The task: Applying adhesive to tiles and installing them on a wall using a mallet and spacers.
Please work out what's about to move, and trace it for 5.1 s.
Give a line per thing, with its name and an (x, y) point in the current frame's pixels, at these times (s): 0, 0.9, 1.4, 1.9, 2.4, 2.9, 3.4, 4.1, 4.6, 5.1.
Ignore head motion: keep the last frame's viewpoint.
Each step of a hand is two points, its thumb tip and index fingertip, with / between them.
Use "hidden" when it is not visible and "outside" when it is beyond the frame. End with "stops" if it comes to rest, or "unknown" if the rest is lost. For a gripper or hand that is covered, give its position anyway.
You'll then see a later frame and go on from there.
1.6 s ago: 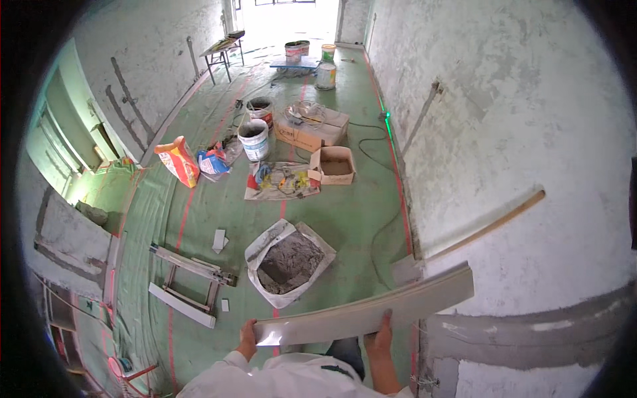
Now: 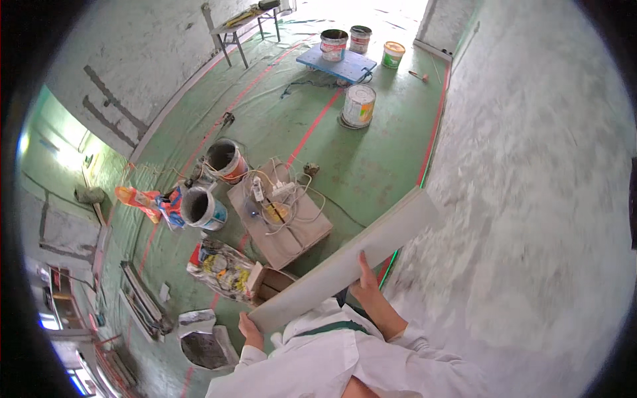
long grey skirting tile: (343, 267) (373, 102) (370, 85) (367, 96) (366, 88) (366, 89) (391, 55) (392, 34) (379, 26) (364, 28)
long grey skirting tile: (341, 264) (373, 103) (370, 85) (366, 96) (365, 87) stops
left hand: (242, 310)/(249, 311) (328, 134)/(330, 143) (333, 109)/(337, 112) (334, 120)/(336, 125) (373, 94)/(363, 84) (369, 96)/(364, 85) (391, 54)/(389, 59) (393, 32)/(397, 37) (377, 26)/(381, 26) (369, 25)/(370, 26)
right hand: (362, 255)/(353, 250) (385, 87)/(379, 95) (384, 70)/(380, 77) (376, 82)/(374, 90) (403, 92)/(405, 96) (421, 103)/(424, 108) (441, 87)/(442, 92) (412, 43)/(414, 46) (381, 22)/(383, 24) (338, 35)/(338, 35)

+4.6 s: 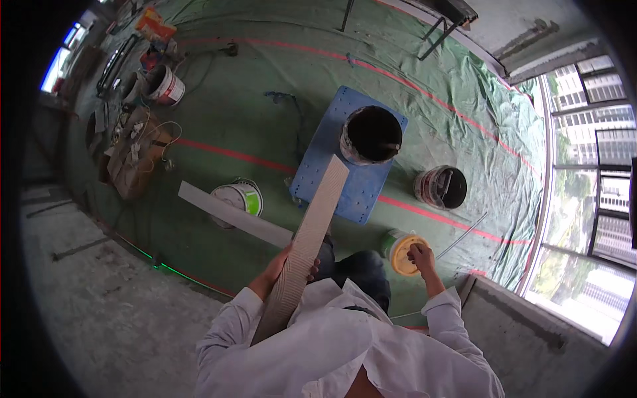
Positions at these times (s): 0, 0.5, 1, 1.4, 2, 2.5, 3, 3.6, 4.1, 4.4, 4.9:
long grey skirting tile: (307, 247) (346, 203) (362, 207) (364, 213) (361, 218) (377, 199) (386, 192) (382, 202) (378, 213) (373, 212) (368, 216)
wooden-handled trowel: (386, 147) (388, 140) (385, 145) (401, 136) (368, 153) (380, 139) (375, 141) (374, 147) (368, 144) (390, 135) (377, 165)
left hand: (291, 242)/(315, 251) (334, 217)/(357, 219) (358, 217)/(374, 214) (357, 224)/(371, 215) (354, 228)/(369, 221) (369, 210)/(388, 204) (379, 205)/(399, 202) (379, 223)/(405, 221) (382, 244)/(404, 246) (371, 248)/(391, 243) (364, 249)/(383, 246)
right hand: (413, 244)/(410, 247) (389, 148)/(393, 147) (395, 144)/(396, 145) (410, 133)/(414, 132) (369, 147)/(369, 153) (384, 137)/(387, 141) (379, 146)/(380, 147) (374, 153)/(374, 151) (376, 145)/(377, 150) (399, 151)/(397, 154) (375, 187)/(374, 184)

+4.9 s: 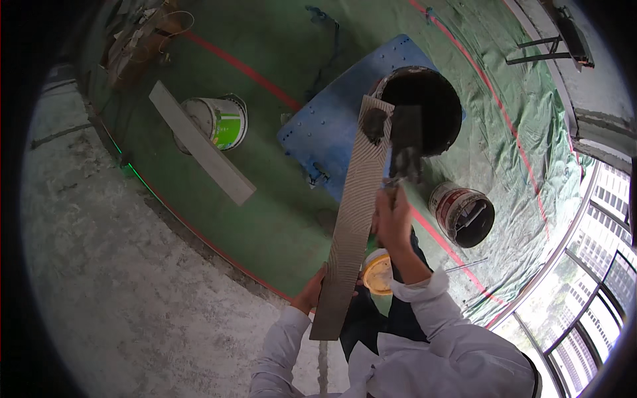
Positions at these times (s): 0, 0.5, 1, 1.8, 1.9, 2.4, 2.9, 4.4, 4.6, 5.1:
long grey skirting tile: (354, 217) (349, 218) (351, 222) (353, 228) (353, 229) (354, 224) hidden (352, 256) (345, 243) (342, 232)
wooden-handled trowel: (404, 157) (415, 114) (402, 118) (403, 207) (391, 216) (439, 123) (401, 122) (420, 271) (459, 192) (415, 115)
left hand: (326, 261)/(354, 266) (324, 270)/(354, 278) (329, 282)/(359, 288) (327, 259)/(357, 265) (325, 256)/(354, 261) (323, 279)/(352, 285) unknown
right hand: (383, 191)/(384, 184) (419, 131)/(422, 130) (397, 116)/(393, 122) (373, 247)/(377, 240) (364, 248)/(369, 244) (442, 145)/(446, 143) (393, 133)/(394, 135) (409, 295)/(401, 290) (447, 221)/(440, 223) (413, 126)/(414, 129)

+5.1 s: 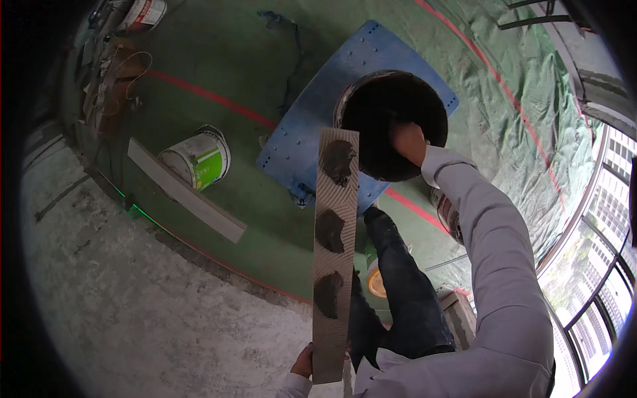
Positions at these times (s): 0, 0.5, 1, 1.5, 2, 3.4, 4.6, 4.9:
long grey skirting tile: (334, 257) (325, 261) (323, 296) (332, 325) (329, 327) (318, 259) (316, 314) (308, 316)
wooden-handled trowel: (394, 119) (375, 133) (409, 319) outside outside (378, 134) outside outside
left hand: (312, 341)/(333, 339) (315, 346)/(334, 342) (305, 344)/(335, 341) (319, 335)/(348, 334) (316, 335)/(343, 334) (295, 341)/(318, 338) (298, 329)/(329, 331) (289, 336)/(320, 334)
right hand: (394, 134)/(396, 136) (369, 132)/(366, 141) (423, 245)/(409, 243) outside outside (364, 139)/(365, 141) (335, 378)/(340, 373) (396, 330)/(402, 325)

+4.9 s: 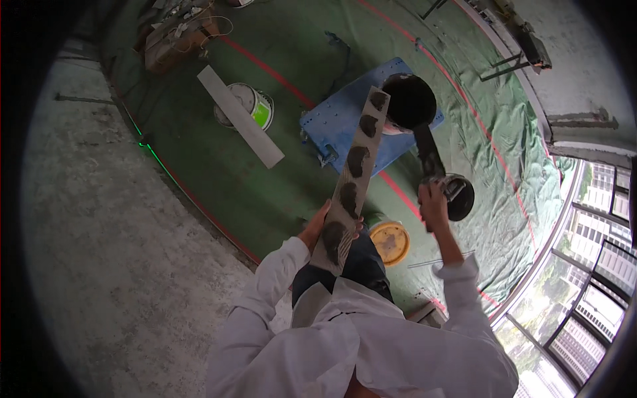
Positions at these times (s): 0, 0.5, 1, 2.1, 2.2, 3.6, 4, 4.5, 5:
long grey skirting tile: (355, 174) (365, 178) (388, 176) (424, 156) (418, 156) (268, 250) (256, 242) (258, 238) (252, 240)
wooden-handled trowel: (430, 162) (414, 124) (414, 135) hidden hidden hidden hidden hidden hidden
left hand: (330, 200)/(355, 208) (341, 196)/(366, 204) (372, 197)/(403, 202) (380, 147)/(383, 147) (373, 153)/(377, 153) (276, 266)/(280, 266) (268, 264)/(271, 262) (266, 259)/(269, 258) (263, 260)/(267, 260)
right hand: (422, 186)/(423, 192) (420, 141)/(420, 140) (388, 289)/(384, 273) (514, 214)/(511, 201) (515, 205)/(511, 193) (213, 230)/(214, 226) (222, 216)/(222, 213) (220, 210)/(220, 209) (214, 207)/(215, 205)

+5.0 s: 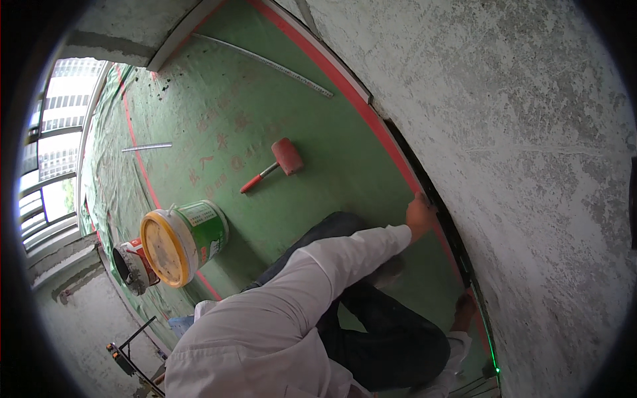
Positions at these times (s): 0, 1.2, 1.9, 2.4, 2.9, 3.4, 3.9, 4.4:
long grey skirting tile: (438, 211) (432, 197) (437, 193) (434, 188) (431, 196) stops
red rubber mallet: (278, 163) (278, 163) (278, 163) (278, 163) (278, 163) (303, 170) (422, 284) (414, 264)
left hand: (429, 206)/(421, 199) (407, 151)/(384, 129) (407, 150)/(381, 127) (408, 147)/(381, 122) (370, 152)/(358, 124) (314, 172)/(320, 154) (430, 300)/(446, 277) (427, 185)/(425, 184)
right hand: (465, 295)/(463, 296) (473, 279)/(467, 273) (477, 281)/(470, 276) (478, 278)/(472, 274) (454, 282)/(448, 280) (389, 274)/(392, 266) (392, 286)/(398, 271) (410, 270)/(412, 268)

